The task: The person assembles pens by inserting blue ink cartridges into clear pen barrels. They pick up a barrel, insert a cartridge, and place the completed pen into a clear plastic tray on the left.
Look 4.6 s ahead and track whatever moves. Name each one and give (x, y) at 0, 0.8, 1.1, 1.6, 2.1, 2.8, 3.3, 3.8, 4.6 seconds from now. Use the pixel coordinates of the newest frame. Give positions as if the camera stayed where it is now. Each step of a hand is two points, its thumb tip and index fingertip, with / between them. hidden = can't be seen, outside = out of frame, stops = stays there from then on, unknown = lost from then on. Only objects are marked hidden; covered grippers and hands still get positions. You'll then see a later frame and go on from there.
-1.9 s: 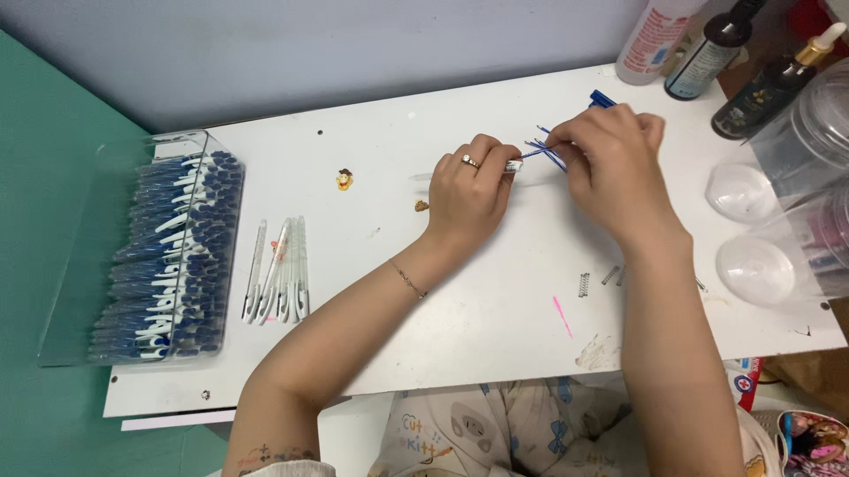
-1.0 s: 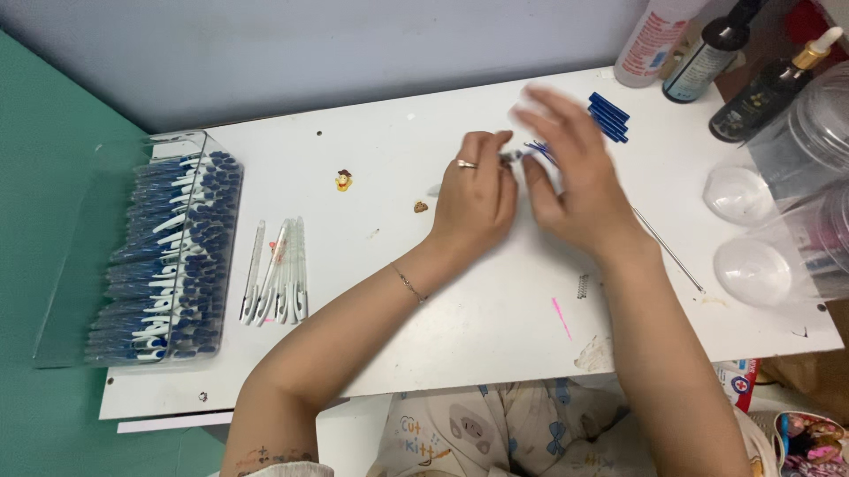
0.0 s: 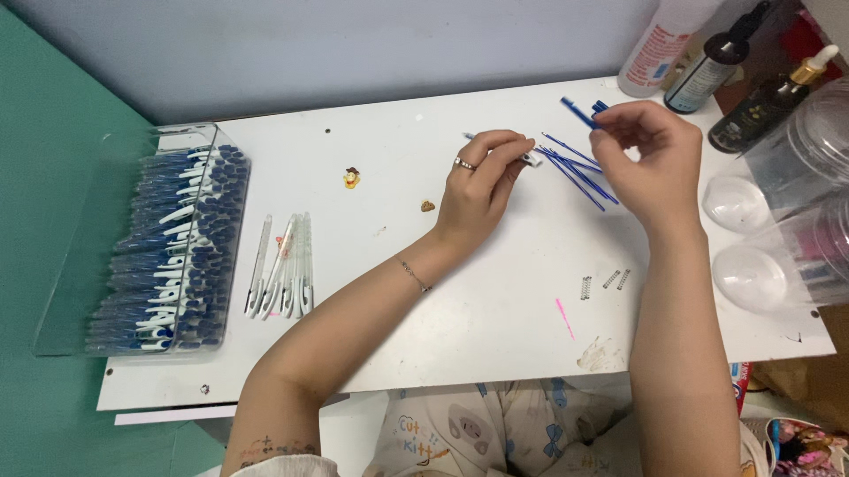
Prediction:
clear pen barrel with white clip: (504, 148) (501, 168) (498, 169) (501, 166) (498, 164) (511, 174) (518, 168) (519, 170) (525, 167)
dark blue pen plunger: (581, 114) (544, 155) (547, 157) (541, 164) (536, 164) (530, 168) (541, 153) (543, 157) (552, 151)
left hand: (514, 156)/(530, 144) (510, 169)/(500, 172) (509, 164)/(499, 167) (508, 165)/(505, 168) (505, 162)/(500, 169) (522, 169)/(521, 173) (533, 174)/(509, 160) (531, 176)/(507, 161) (538, 176)/(520, 144)
right hand: (600, 133)/(598, 120) (573, 146)/(564, 141) (568, 153)/(559, 150) (555, 167)/(528, 161) (540, 171)/(532, 154) (534, 160)/(523, 158) (563, 138)/(557, 124) (560, 141)/(558, 131) (571, 142)/(569, 118)

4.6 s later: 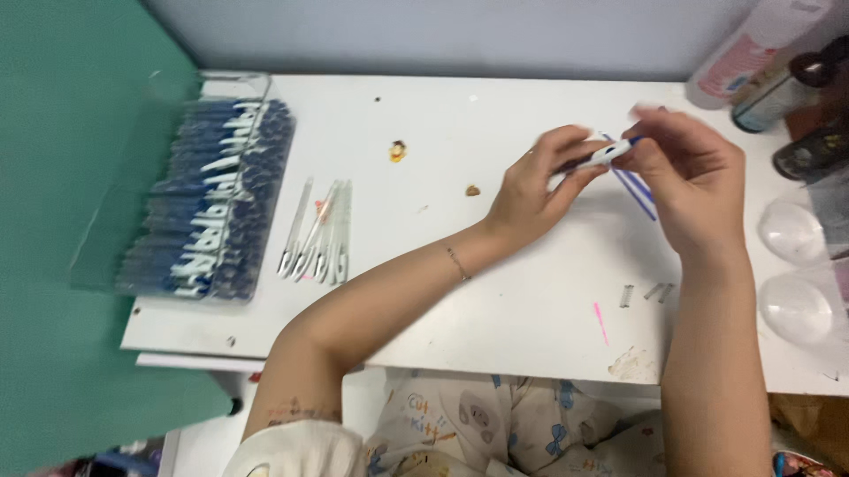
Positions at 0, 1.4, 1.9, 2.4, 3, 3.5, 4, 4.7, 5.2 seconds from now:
clear pen barrel with white clip: (316, 228) (316, 228) hidden hidden (486, 177) (482, 180) (446, 140) (450, 147) (563, 179)
thin blue ink cartridge: hidden hidden hidden (631, 161) (605, 162) (581, 173) (562, 175) (555, 176) (637, 133)
left hand: (596, 173)/(585, 137) (253, 168)/(262, 149) (322, 192)/(309, 194) (595, 279)/(598, 279) (497, 169)/(495, 169) (499, 174)/(497, 174) (410, 102)/(449, 98) (406, 120)/(436, 112) (544, 237)/(569, 167)
right hand: (638, 143)/(639, 117) (609, 184)/(611, 174) (628, 183)/(625, 195) (653, 172)/(645, 179) (610, 165)/(605, 168) (583, 171)/(581, 175) (560, 178)/(560, 177) (551, 176)/(548, 176) (657, 119)/(644, 127)

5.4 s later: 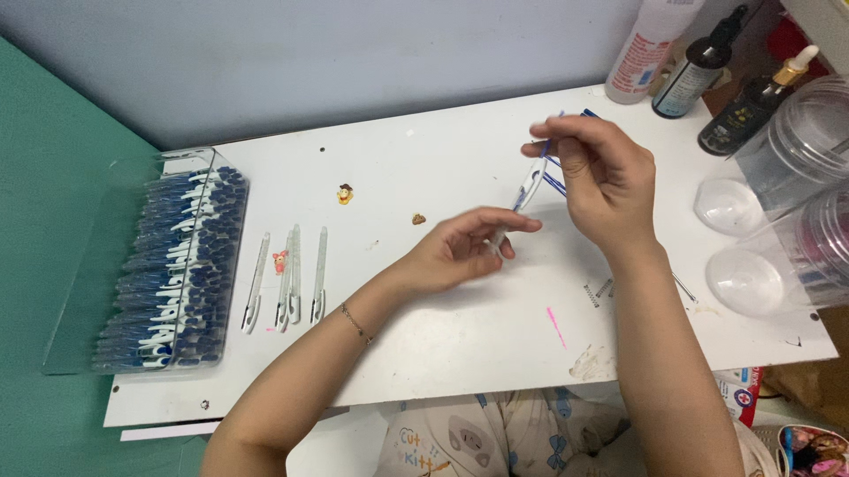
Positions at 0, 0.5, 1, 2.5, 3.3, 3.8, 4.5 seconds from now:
clear pen barrel with white clip: (519, 208) (481, 195) (473, 203) (459, 190) (470, 205) (481, 205) (480, 205)
dark blue pen plunger: (597, 144) (597, 144) hidden (510, 190) (503, 194) (518, 183) (519, 184)
left hand: (508, 263)/(528, 216) (480, 213)/(492, 196) (483, 214)/(483, 214) (457, 194)/(473, 179) (476, 208)/(491, 191) (479, 215)/(493, 198) (478, 212)/(486, 196)
right hand: (560, 137)/(544, 128) (614, 155)/(626, 145) (620, 145)/(617, 142) (512, 191)/(500, 180) (500, 185)/(496, 180) (523, 170)/(518, 163) (528, 170)/(524, 169)

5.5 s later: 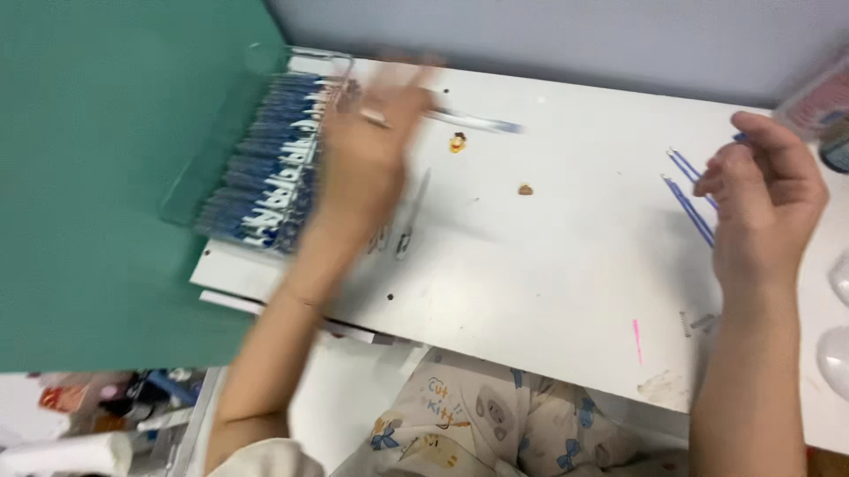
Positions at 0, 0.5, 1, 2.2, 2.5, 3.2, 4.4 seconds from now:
clear pen barrel with white clip: (414, 215) (414, 215) (414, 215) hidden hidden (555, 162) (517, 135)
thin blue ink cartridge: hidden hidden hidden (701, 185) (771, 141) (685, 161) (638, 176)
small metal spring: (686, 323) (686, 323) (686, 323) (686, 323) (686, 323) (613, 157) (600, 168)
left hand: (413, 109)/(438, 77) (237, 174)/(266, 158) (243, 177)/(277, 119) (417, 203)/(411, 185) (609, 287)/(633, 281) (587, 159)/(591, 160) (473, 103)/(495, 107)
right hand: (733, 148)/(736, 122) (704, 151)/(707, 130) (744, 165)/(742, 140) (717, 199)/(717, 196) (775, 163)/(776, 154) (708, 160)/(695, 157) (649, 176)/(641, 175)

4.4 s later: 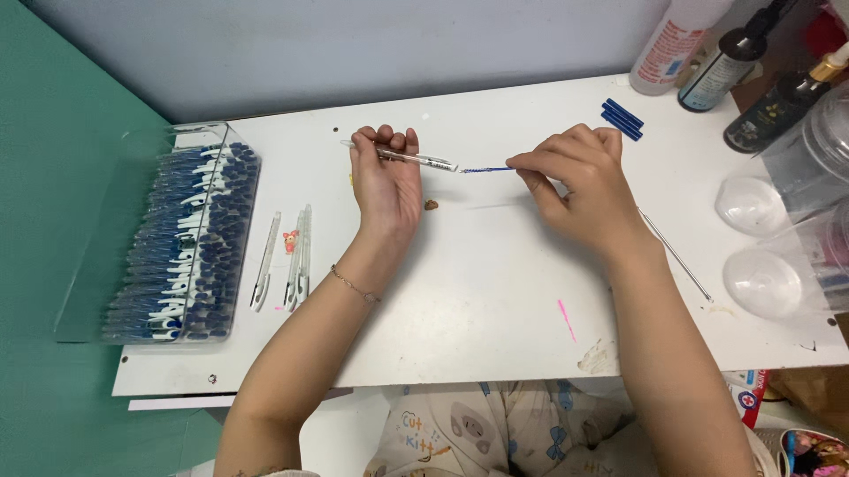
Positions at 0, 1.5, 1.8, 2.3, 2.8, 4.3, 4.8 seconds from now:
clear pen barrel with white clip: (401, 156) (501, 117) (512, 147) (515, 160) (530, 156) (534, 163) (525, 170)
thin blue ink cartridge: (511, 168) (497, 123) (508, 151) (512, 163) (525, 158) (526, 166) (520, 172)
dark blue pen plunger: (620, 127) (620, 127) (619, 128) (625, 100) (610, 117) (595, 129) (582, 148)
left hand: (350, 137)/(371, 137) (465, 163)/(479, 145) (488, 176)/(495, 159) (495, 178)/(504, 164) (495, 174)/(510, 167) stops
right hand: (520, 166)/(513, 167) (660, 39)/(654, 69) (614, 138)/(622, 125) (636, 112)/(634, 110) (648, 96)/(625, 103) (601, 117)/(587, 137) (590, 135)/(571, 149)

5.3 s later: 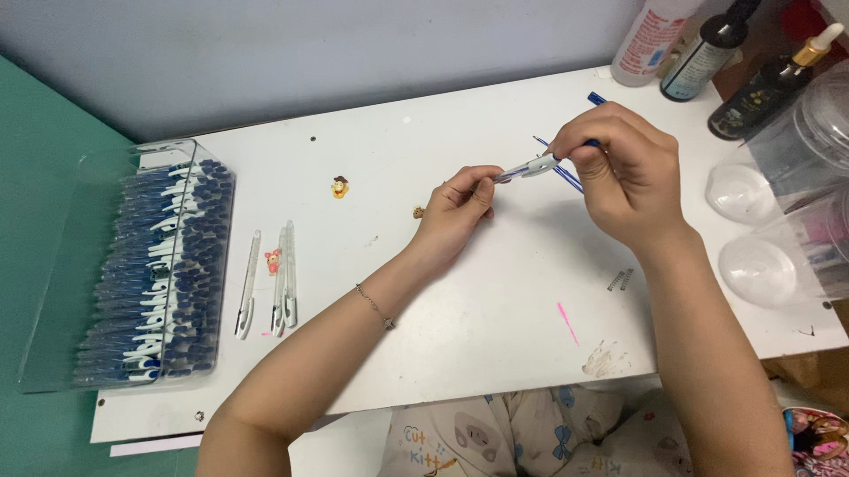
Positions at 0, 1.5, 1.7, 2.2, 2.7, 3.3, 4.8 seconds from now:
clear pen barrel with white clip: (513, 174) (510, 176) (509, 175) (504, 172) (528, 179) (534, 172) hidden
thin blue ink cartridge: (509, 175) (507, 176) (506, 176) (501, 173) (525, 180) (530, 176) hidden
dark blue pen plunger: (573, 150) (569, 161) (566, 166) (560, 157) (569, 155) (566, 145) hidden
left hand: (490, 177)/(505, 173) (493, 177)/(506, 172) (492, 179)/(507, 173) (485, 175)/(498, 172) (506, 188)/(523, 185) (508, 191)/(526, 188) (97, 303)/(111, 275)
right hand: (572, 134)/(557, 149) (570, 155)/(550, 159) (570, 163)/(554, 161) (559, 154)/(544, 158) (566, 150)/(549, 139) (570, 130)/(567, 131) (568, 170)/(565, 167)

